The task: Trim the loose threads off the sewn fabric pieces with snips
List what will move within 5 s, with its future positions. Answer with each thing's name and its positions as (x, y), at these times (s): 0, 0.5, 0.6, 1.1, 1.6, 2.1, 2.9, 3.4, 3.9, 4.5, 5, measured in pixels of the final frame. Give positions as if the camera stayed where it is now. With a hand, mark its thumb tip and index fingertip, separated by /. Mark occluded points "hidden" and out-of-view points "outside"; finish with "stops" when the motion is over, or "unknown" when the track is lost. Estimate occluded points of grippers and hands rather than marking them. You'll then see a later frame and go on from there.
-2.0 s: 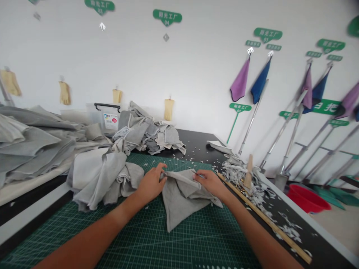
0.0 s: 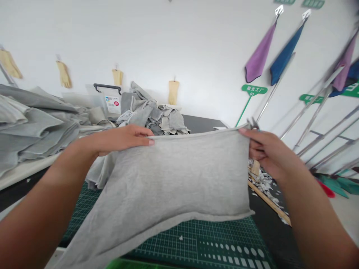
gray rectangular sewn fabric piece: (171, 182) (176, 186) (178, 186) (177, 189) stops
small blue-handled thread snips: (254, 126) (221, 156) (219, 158) (214, 162) (213, 163) (211, 165) (214, 161) (212, 162) (213, 162) (213, 162) (208, 162)
left hand: (153, 142)/(150, 145) (191, 157)/(193, 152) (198, 161)/(197, 155) (200, 162)/(200, 166) (202, 164)/(203, 162) (201, 159)/(201, 165) stops
right hand: (241, 131)/(261, 143) (214, 157)/(213, 159) (213, 158)/(212, 161) (210, 162)/(209, 165) (207, 164)/(207, 166) (208, 166)/(214, 169) (208, 162)/(211, 166) (205, 164)/(208, 167) (205, 164)/(206, 165) stops

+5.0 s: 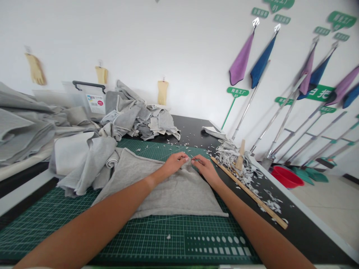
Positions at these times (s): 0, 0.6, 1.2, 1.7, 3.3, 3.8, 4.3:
gray rectangular sewn fabric piece: (166, 189) (166, 190) (166, 189) (166, 189) (174, 190) (190, 191) (189, 188)
small blue-handled thread snips: (195, 160) (193, 160) (193, 161) (192, 161) hidden hidden (186, 156)
left hand: (189, 158)/(189, 160) (190, 158)/(190, 160) (189, 160)/(189, 161) (189, 160)/(189, 161) (173, 164)/(179, 163) (150, 163)/(156, 163) (158, 158)/(161, 156)
right hand: (193, 161)/(193, 162) (194, 160)/(193, 165) (193, 161)/(193, 167) (192, 162)/(193, 167) (209, 159)/(211, 166) (227, 162)/(229, 166) (180, 157)/(180, 157)

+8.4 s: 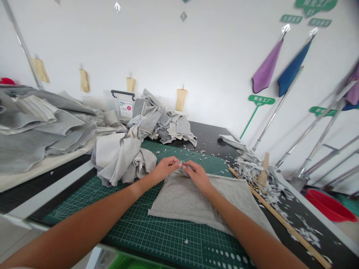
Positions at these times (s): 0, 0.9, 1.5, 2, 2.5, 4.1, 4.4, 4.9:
gray rectangular sewn fabric piece: (209, 202) (207, 202) (206, 202) (206, 202) (206, 202) (205, 194) (227, 176) (228, 151)
small blue-handled thread snips: (188, 167) (185, 166) (185, 166) (185, 166) (185, 166) (205, 150) (247, 121) outside
left hand: (182, 164)/(181, 166) (181, 164)/(180, 166) (182, 166)/(181, 167) (181, 166)/(181, 167) (182, 167)/(181, 168) (184, 172)/(179, 176) (183, 158)/(178, 162) (159, 83)/(168, 87)
right hand: (184, 166)/(183, 169) (185, 166)/(185, 172) (184, 167)/(186, 173) (184, 167)/(186, 173) (185, 167)/(186, 174) (203, 146)/(203, 152) (238, 120)/(238, 126) (338, 90)/(342, 103)

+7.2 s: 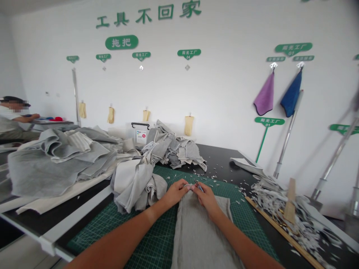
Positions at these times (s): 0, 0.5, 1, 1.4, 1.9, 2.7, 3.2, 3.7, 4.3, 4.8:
gray rectangular sewn fabric piece: (201, 239) (206, 249) (207, 255) (207, 256) (206, 257) (207, 256) (206, 255) (206, 255) (206, 235) (203, 172)
small blue-handled thread snips: (200, 188) (200, 188) (199, 189) (199, 189) (197, 190) (194, 188) (194, 188) (194, 187) (209, 168) hidden
left hand: (190, 186)/(189, 189) (191, 187)/(190, 188) (190, 187)/(189, 188) (190, 188)/(190, 188) (189, 184)/(189, 184) (190, 186)/(191, 188) (190, 187)/(191, 190) (191, 186)/(192, 188) (186, 189)/(189, 189) (177, 163)/(179, 159)
right hand: (193, 185)/(195, 191) (194, 186)/(194, 190) (194, 187)/(192, 189) (194, 187)/(193, 189) (193, 189)/(191, 191) (192, 187)/(196, 196) (193, 187)/(196, 197) (191, 186)/(192, 192) (203, 169)/(203, 173) unknown

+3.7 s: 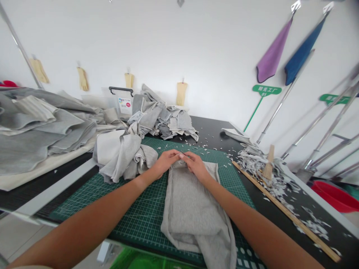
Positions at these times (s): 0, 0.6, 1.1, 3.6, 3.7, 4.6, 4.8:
gray rectangular sewn fabric piece: (195, 210) (196, 196) (197, 139) (244, 146) (243, 146) (247, 149) (249, 143)
small blue-handled thread snips: (186, 155) (203, 135) hidden hidden outside outside outside
left hand: (182, 155)/(183, 157) (178, 157)/(180, 158) (166, 130)/(168, 127) (174, 111)/(177, 116) (177, 113)/(179, 112) (179, 110)/(179, 120) (175, 107)/(176, 110)
right hand: (183, 154)/(183, 160) (197, 137)/(196, 142) unknown

